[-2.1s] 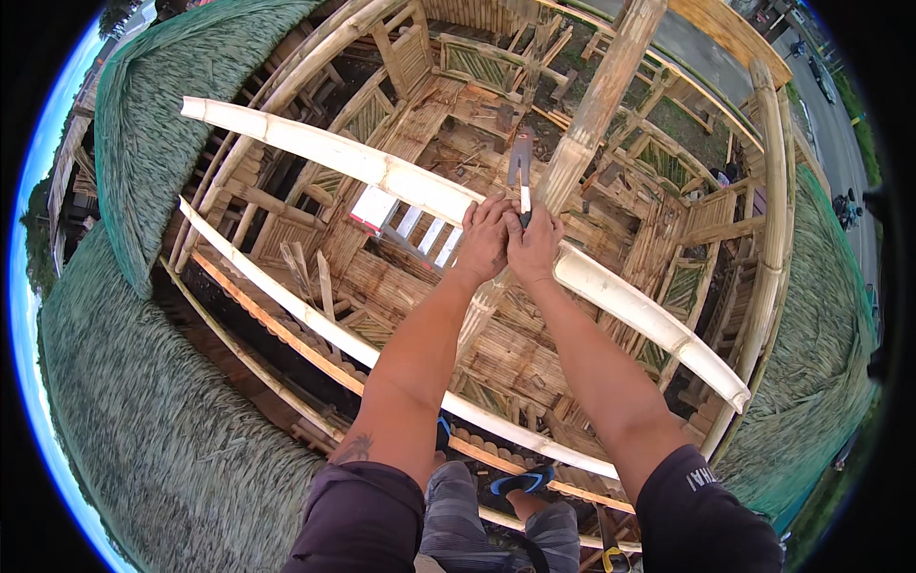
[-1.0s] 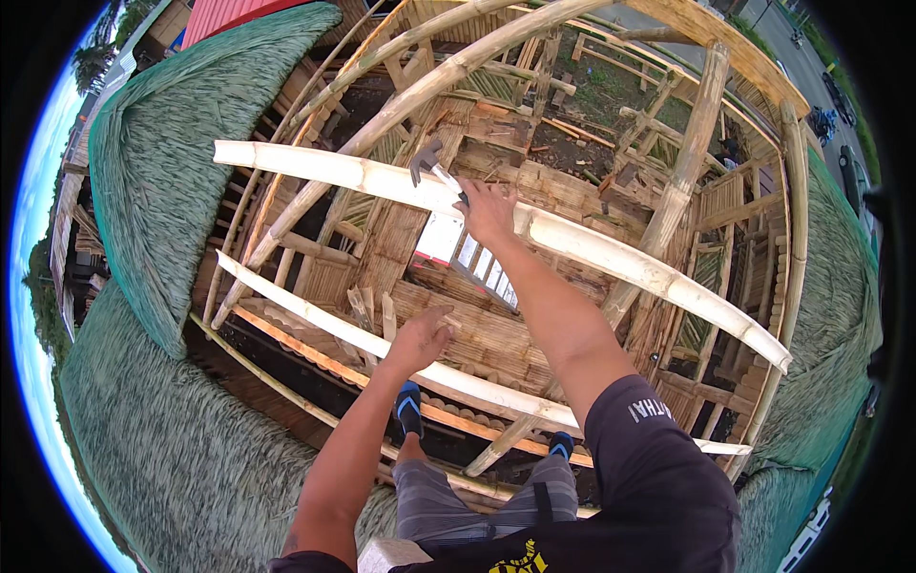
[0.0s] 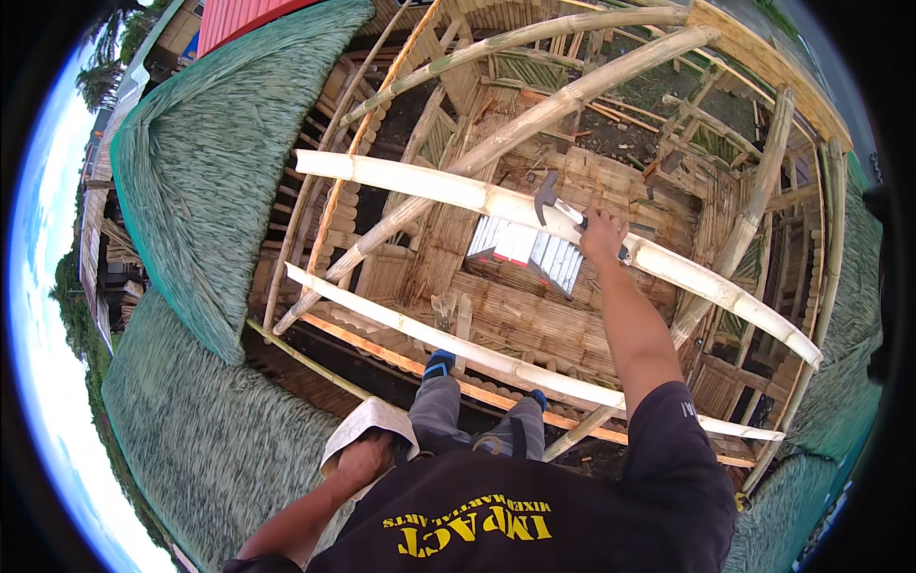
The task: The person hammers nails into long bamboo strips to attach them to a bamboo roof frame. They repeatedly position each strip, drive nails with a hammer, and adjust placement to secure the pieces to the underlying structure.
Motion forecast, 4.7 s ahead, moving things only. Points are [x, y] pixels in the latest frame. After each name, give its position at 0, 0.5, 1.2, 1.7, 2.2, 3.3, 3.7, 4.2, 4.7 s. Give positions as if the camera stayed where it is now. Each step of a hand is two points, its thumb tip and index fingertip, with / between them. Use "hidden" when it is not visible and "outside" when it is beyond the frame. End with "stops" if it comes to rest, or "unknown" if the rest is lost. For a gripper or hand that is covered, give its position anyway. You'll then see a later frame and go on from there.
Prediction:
claw hammer: [568, 213] [574, 216] [455, 248] [431, 245] [420, 280] [437, 267] [460, 222] [436, 233] [355, 300]
left hand: [389, 452]/[384, 442] [415, 195]/[419, 190] [456, 185]/[456, 180] [458, 188]/[458, 183] [445, 206]/[457, 165] [442, 203]/[458, 169] [443, 199]/[458, 165] [287, 324]/[294, 325] [315, 342]/[320, 331]
right hand: [578, 227]/[587, 214] [584, 234]/[592, 220] [435, 260]/[449, 261] [423, 238]/[432, 237] [419, 247]/[422, 252] [436, 236]/[440, 244] [449, 234]/[456, 246] [427, 242]/[443, 258] [346, 319]/[359, 335]

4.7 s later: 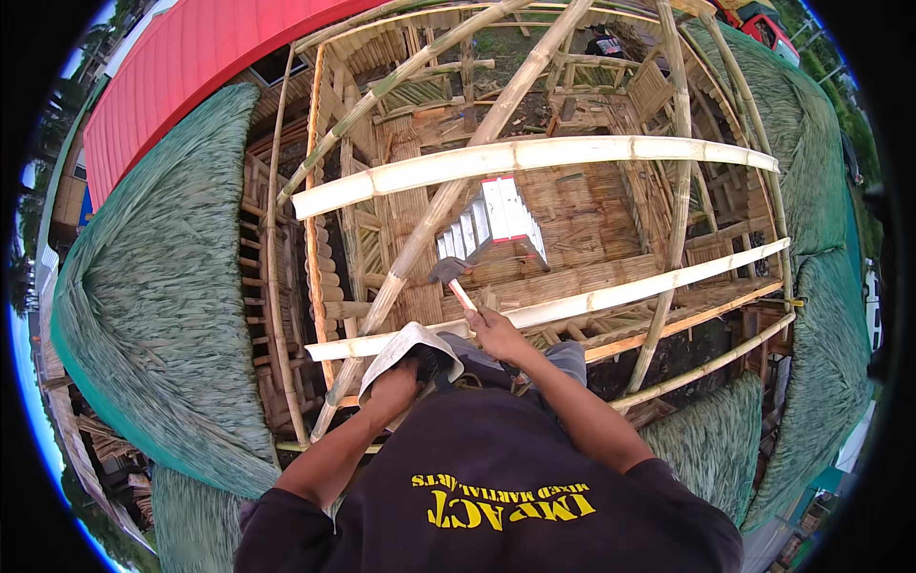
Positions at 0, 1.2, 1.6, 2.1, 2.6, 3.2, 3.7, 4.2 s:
claw hammer: [459, 291] [515, 200] [489, 186] [505, 211] [483, 181] [484, 194] [524, 256] [624, 331]
left hand: [417, 379]/[414, 366] [472, 165]/[471, 159] [471, 164]/[470, 157] [452, 156]/[440, 158] [453, 156]/[442, 158] [451, 159]/[441, 160] [449, 154]/[442, 152] [584, 286]/[584, 279]
right hand: [466, 310]/[476, 328] [499, 212]/[501, 211] [491, 203]/[495, 210] [472, 204]/[473, 209] [474, 198]/[483, 207] [480, 208]/[485, 213] [518, 265]/[524, 275] [616, 345]/[611, 357]

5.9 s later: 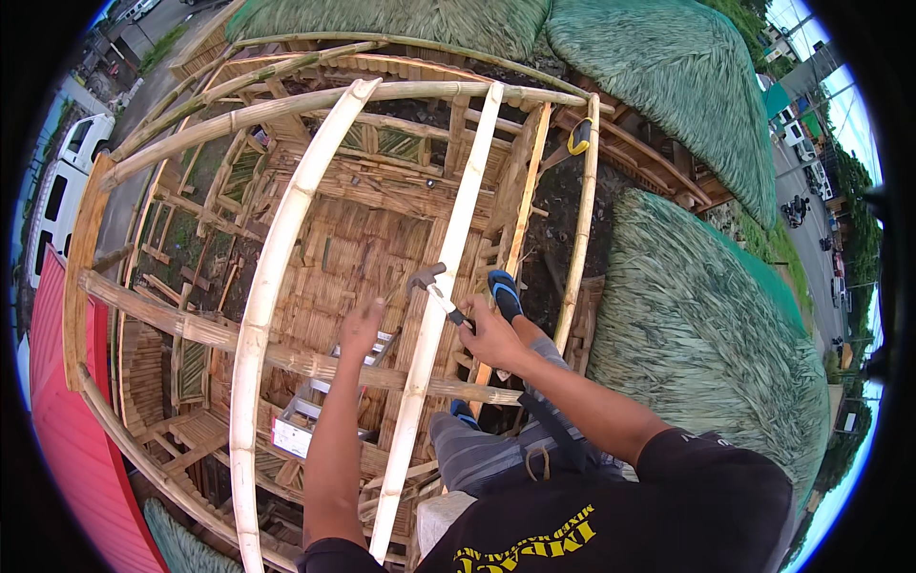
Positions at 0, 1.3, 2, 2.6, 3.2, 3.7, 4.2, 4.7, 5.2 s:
claw hammer: [442, 299] [469, 218] [334, 452] [246, 495] [240, 505] [240, 540] stops
yellow-handled hand saw: [570, 145] [568, 82] [246, 435] [274, 451] [270, 475] [255, 554] [275, 571] [245, 558] [250, 559]
left hand: [371, 305]/[367, 308] [486, 220]/[482, 219] [349, 449]/[337, 448] [256, 502]/[234, 495] [250, 517]/[236, 508] [247, 539]/[246, 542] [245, 536]/[243, 535] [242, 536]/[239, 533] [247, 543]/[242, 539]
right hand: [461, 332]/[467, 310] [572, 93]/[575, 96] [324, 427]/[307, 418] [338, 476]/[330, 470] [321, 507]/[323, 502] outside outside outside outside

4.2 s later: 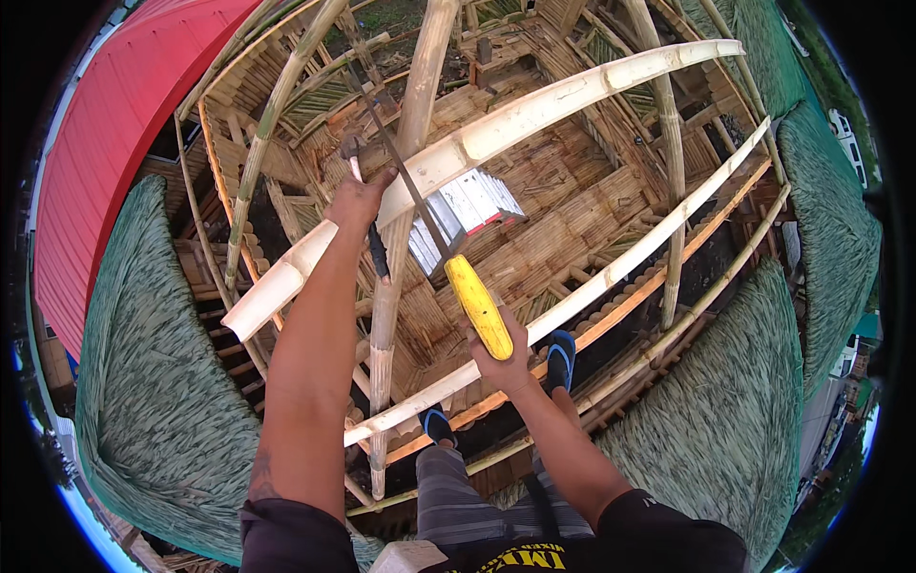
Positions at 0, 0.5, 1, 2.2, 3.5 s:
claw hammer: [358, 178] [362, 173] [364, 180] [338, 209] [337, 209]
yellow-handled hand saw: [438, 238] [409, 174] [414, 185] [406, 155] [409, 160]
left hand: [396, 175]/[359, 187] [396, 169]/[360, 179] [379, 188]/[361, 186] [355, 220]/[336, 220] [355, 218]/[334, 219]
right hand: [469, 337]/[480, 326] [437, 273]/[438, 265] [437, 285]/[438, 275] [433, 272]/[435, 271] [423, 267]/[424, 263]

